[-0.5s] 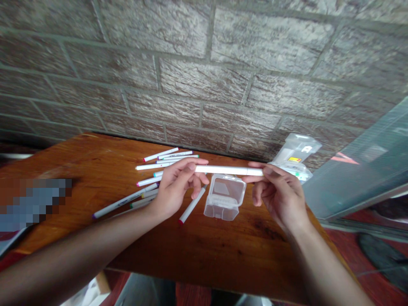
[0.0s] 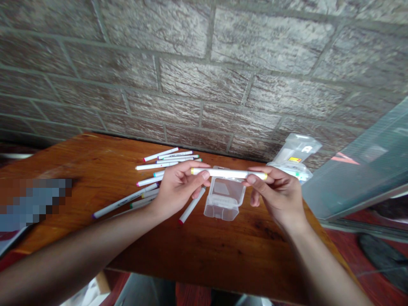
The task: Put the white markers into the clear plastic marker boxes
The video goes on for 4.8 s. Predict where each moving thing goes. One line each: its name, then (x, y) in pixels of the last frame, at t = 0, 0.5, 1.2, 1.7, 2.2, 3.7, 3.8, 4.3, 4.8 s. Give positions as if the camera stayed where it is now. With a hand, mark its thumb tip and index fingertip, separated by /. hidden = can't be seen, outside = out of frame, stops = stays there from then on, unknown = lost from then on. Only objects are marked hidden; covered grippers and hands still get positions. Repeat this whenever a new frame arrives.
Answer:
right hand: (248, 176)/(248, 170) (244, 180)/(247, 175) (244, 181)/(245, 174) (242, 183)/(244, 175) (248, 180)/(246, 173) (246, 183)/(245, 175) (245, 184)/(245, 175) (252, 178)/(246, 171) (245, 181)/(245, 174)

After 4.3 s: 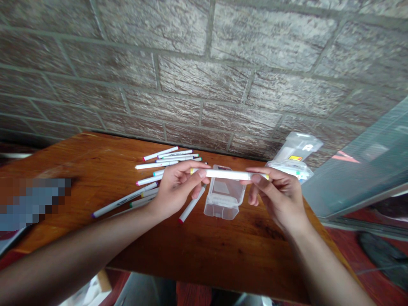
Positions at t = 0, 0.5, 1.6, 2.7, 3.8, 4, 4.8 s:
white marker with yellow ends: (229, 174) (229, 177) (229, 175) (229, 173) (228, 167) (228, 165) (231, 164)
left hand: (209, 171)/(210, 169) (212, 175)/(211, 172) (206, 172)/(211, 169) (207, 169)/(208, 167) (198, 161)/(206, 159) (198, 160)/(206, 158) (199, 158)/(208, 156)
right hand: (252, 176)/(246, 170) (246, 180)/(245, 173) (252, 176)/(247, 171) (253, 173)/(248, 170) (260, 166)/(251, 165) (260, 166)/(251, 166) (267, 163)/(254, 160)

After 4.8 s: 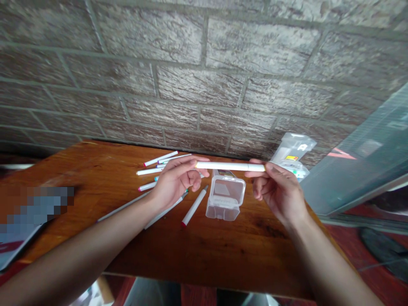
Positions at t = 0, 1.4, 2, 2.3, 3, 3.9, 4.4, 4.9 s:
white marker with yellow ends: (230, 167) (229, 177) (227, 176) (227, 176) (228, 172) (235, 156) (231, 158) (229, 159)
left hand: (199, 162)/(208, 160) (212, 177)/(209, 174) (213, 175)/(207, 173) (214, 176)/(207, 172) (216, 173)/(210, 169) (219, 155)/(216, 150) (217, 158)/(213, 154) (213, 160)/(211, 157)
right hand: (264, 164)/(251, 162) (241, 180)/(247, 177) (243, 179)/(247, 177) (241, 180)/(246, 178) (242, 178)/(249, 174) (253, 159)/(253, 156) (247, 162)/(250, 158) (246, 163)/(247, 161)

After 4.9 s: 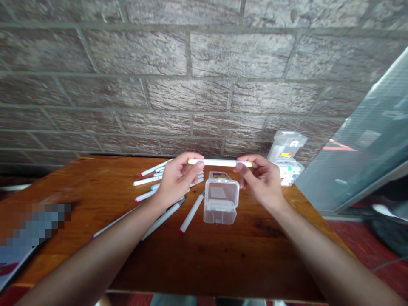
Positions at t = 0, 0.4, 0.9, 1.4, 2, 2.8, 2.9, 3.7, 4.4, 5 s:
left hand: (205, 164)/(203, 161) (205, 165)/(203, 162) (206, 166)/(202, 163) (206, 166)/(202, 163) (203, 164)/(202, 162) (204, 163)/(203, 162) (202, 162)/(203, 161) (194, 158)/(201, 158) stops
right hand: (236, 165)/(239, 162) (235, 165)/(238, 163) (234, 166)/(237, 164) (234, 167)/(237, 166) (235, 165)/(238, 163) (236, 164)/(238, 163) (238, 163)/(237, 162) (244, 161)/(237, 158) (247, 159)/(238, 158) (249, 157)/(239, 158)

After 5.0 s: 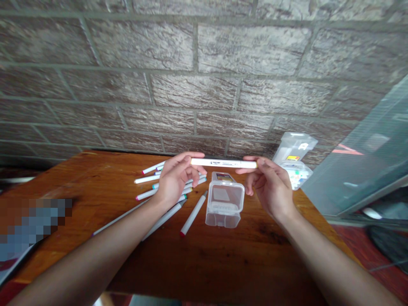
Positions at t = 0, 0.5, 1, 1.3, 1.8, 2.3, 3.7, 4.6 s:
left hand: (196, 156)/(203, 157) (203, 160)/(206, 159) (212, 168)/(207, 165) stops
right hand: (256, 160)/(246, 160) (254, 158)/(246, 163) (241, 167)/(245, 165) (238, 170)/(246, 166) (242, 167)/(246, 166) (240, 169)/(245, 167) (240, 169)/(246, 168) (236, 172)/(245, 169)

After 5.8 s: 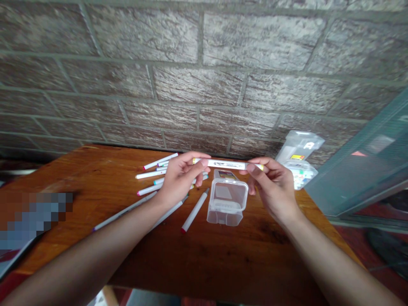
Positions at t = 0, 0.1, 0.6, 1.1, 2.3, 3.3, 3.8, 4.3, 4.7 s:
white marker with yellow ends: (228, 164) (227, 163) (227, 161) (227, 160) (228, 160) (227, 159) (225, 159) (246, 159) (244, 158)
left hand: (211, 161)/(211, 159) (208, 160)/(209, 158) (205, 156)/(207, 155) (202, 154)/(206, 153) (200, 152)/(206, 152) (199, 152)/(205, 152) (206, 156)/(206, 151) (255, 164)/(250, 152) (256, 159)/(242, 152)
right hand: (247, 165)/(249, 163) (248, 164)/(249, 162) (252, 161)/(249, 160) (257, 159)/(249, 157) (261, 157)/(252, 160) (261, 156)/(252, 162) (244, 164)/(245, 159) (248, 168)/(241, 160) (243, 173)/(239, 166)

